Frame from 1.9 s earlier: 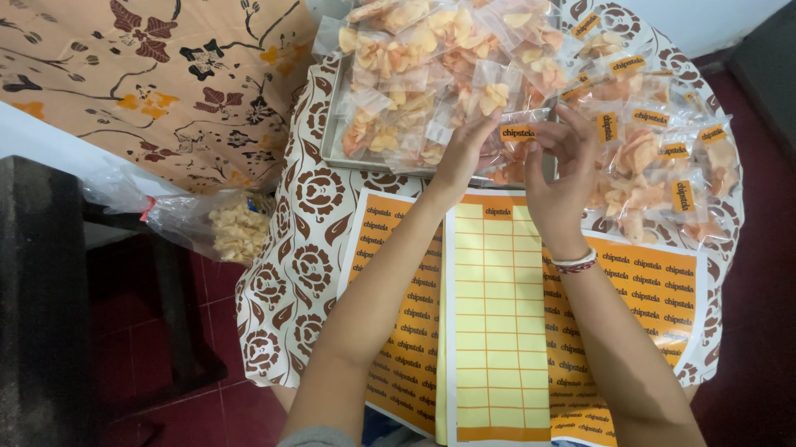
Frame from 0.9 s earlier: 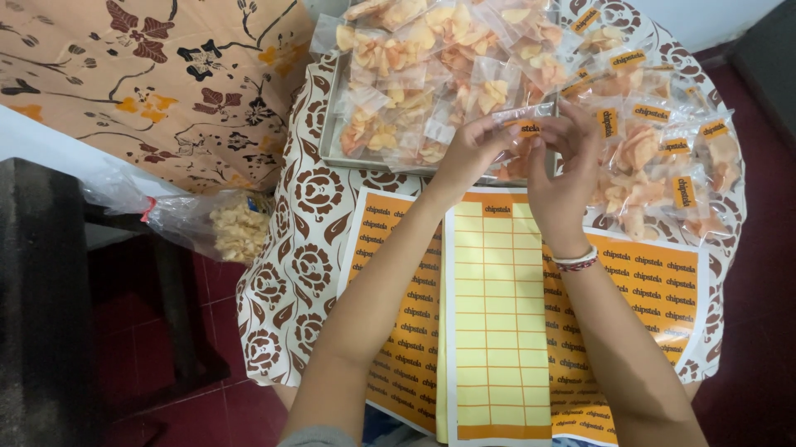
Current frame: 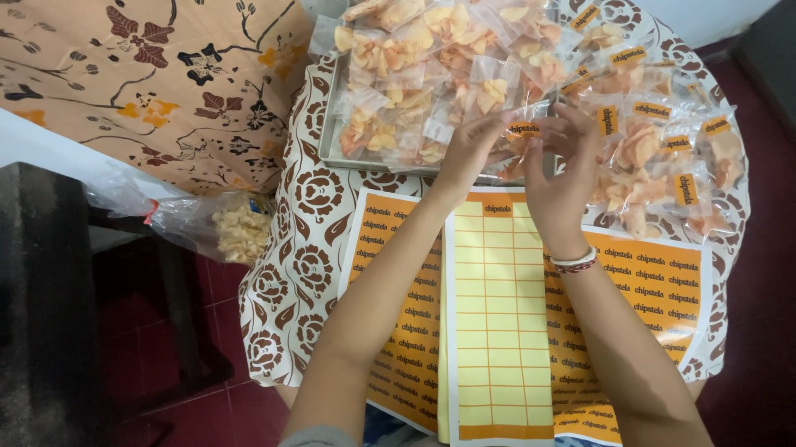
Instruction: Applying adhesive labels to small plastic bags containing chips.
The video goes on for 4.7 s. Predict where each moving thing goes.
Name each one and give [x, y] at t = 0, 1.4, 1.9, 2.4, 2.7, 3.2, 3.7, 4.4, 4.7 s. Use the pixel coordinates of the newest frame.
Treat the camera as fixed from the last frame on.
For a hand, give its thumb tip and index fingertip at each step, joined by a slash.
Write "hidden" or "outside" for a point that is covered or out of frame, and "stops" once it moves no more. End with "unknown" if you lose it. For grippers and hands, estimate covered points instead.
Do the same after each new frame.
orange chipstela label: [525, 129] [536, 136] [542, 138] [541, 139] [540, 140] [536, 139] [529, 134] [531, 129] [532, 128]
left hand: [516, 111]/[524, 110] [512, 126]/[524, 125] [522, 128]/[540, 157] [520, 126]/[534, 155] [520, 125]/[535, 152] [514, 125]/[531, 140] [508, 119]/[529, 128] [519, 127]/[529, 121] [519, 127]/[529, 115]
right hand: [538, 142]/[557, 108] [531, 134]/[576, 111] [532, 133]/[575, 113] [528, 132]/[570, 112] [525, 132]/[566, 112] [526, 131]/[565, 114] [519, 138]/[563, 101] [538, 136]/[562, 103] [542, 132]/[570, 102]

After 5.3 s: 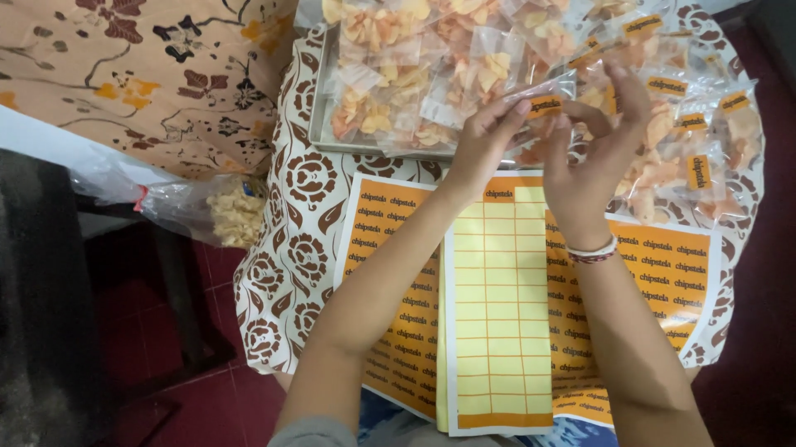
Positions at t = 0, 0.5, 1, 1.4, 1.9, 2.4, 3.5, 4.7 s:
small clear bag of chips: [539, 114] [541, 113] [540, 112] [525, 104] [534, 117] [531, 119] [539, 125] [539, 123]
orange chipstela label: [542, 106] [543, 105] [545, 106] [521, 92] [538, 110] [533, 112] [546, 117] [547, 118]
left hand: [527, 107]/[542, 99] [526, 106]/[543, 99] [527, 108]/[544, 102] [507, 94]/[516, 76] [517, 103]/[534, 92] [517, 100]/[528, 93] [529, 107]/[545, 108] [531, 107]/[538, 135]
right hand: [567, 112]/[613, 73] [577, 111]/[605, 79] [578, 109]/[595, 84] [573, 107]/[582, 81] [531, 108]/[554, 103] [533, 111]/[547, 119] [546, 106]/[560, 117] [533, 114]/[556, 117]

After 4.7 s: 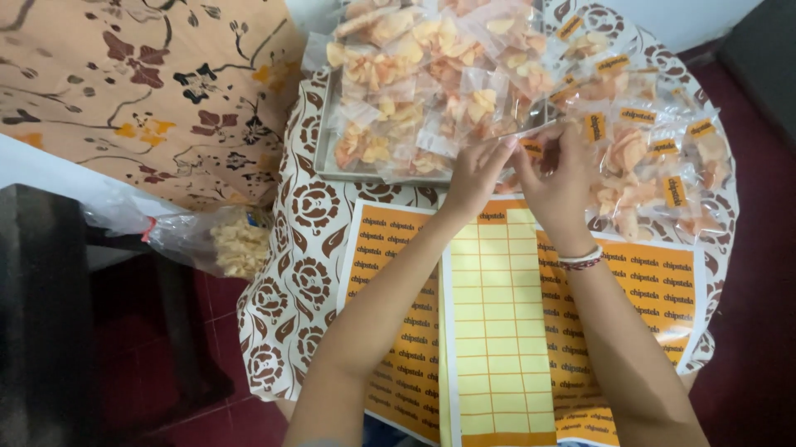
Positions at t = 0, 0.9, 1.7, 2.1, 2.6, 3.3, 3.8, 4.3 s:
left hand: [514, 137]/[523, 162] [521, 139]/[520, 143] [520, 137]/[519, 140] [507, 136]/[513, 133] [521, 148]/[531, 146] [526, 141]/[536, 138] stops

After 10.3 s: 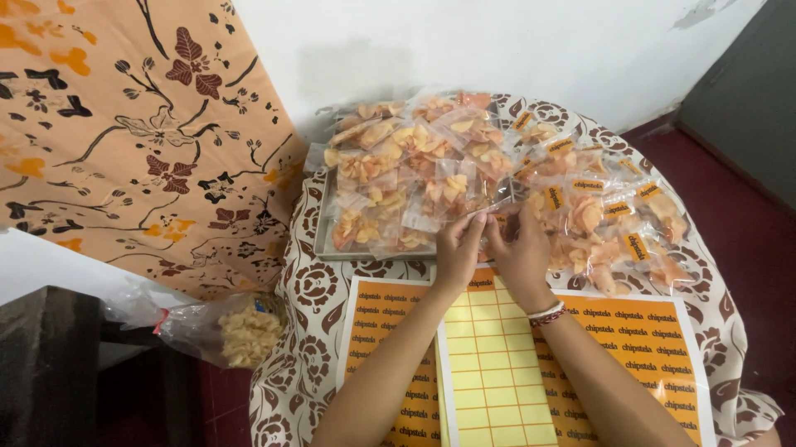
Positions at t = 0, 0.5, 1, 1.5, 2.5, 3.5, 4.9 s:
left hand: [485, 216]/[492, 213] [486, 216]/[494, 214] [486, 215]/[493, 213] [485, 215]/[493, 213] [488, 220]/[497, 215] [481, 219]/[489, 220] [467, 214]/[483, 237]

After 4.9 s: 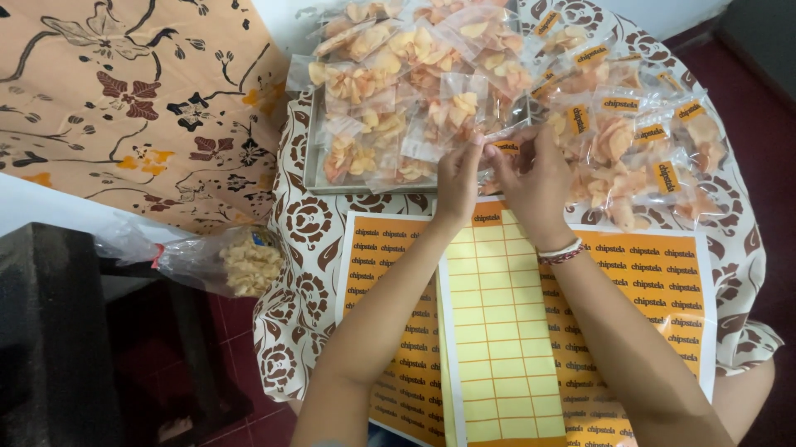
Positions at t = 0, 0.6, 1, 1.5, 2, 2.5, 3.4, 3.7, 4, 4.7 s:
left hand: [478, 137]/[495, 164] [478, 140]/[486, 170] [472, 124]/[495, 154] [478, 140]/[482, 174] [487, 142]/[490, 177] [482, 140]/[498, 173] [493, 143]/[508, 150] [498, 144]/[510, 141] [497, 142]/[506, 138] [490, 141]/[496, 148]
right hand: [491, 147]/[516, 144] [501, 141]/[514, 145] [497, 147]/[510, 142] [504, 146]/[515, 143] [508, 145]/[523, 145] [494, 151]/[519, 144] [504, 141]/[517, 145] [505, 141]/[518, 144] [502, 142]/[517, 145] [493, 147]/[510, 146]

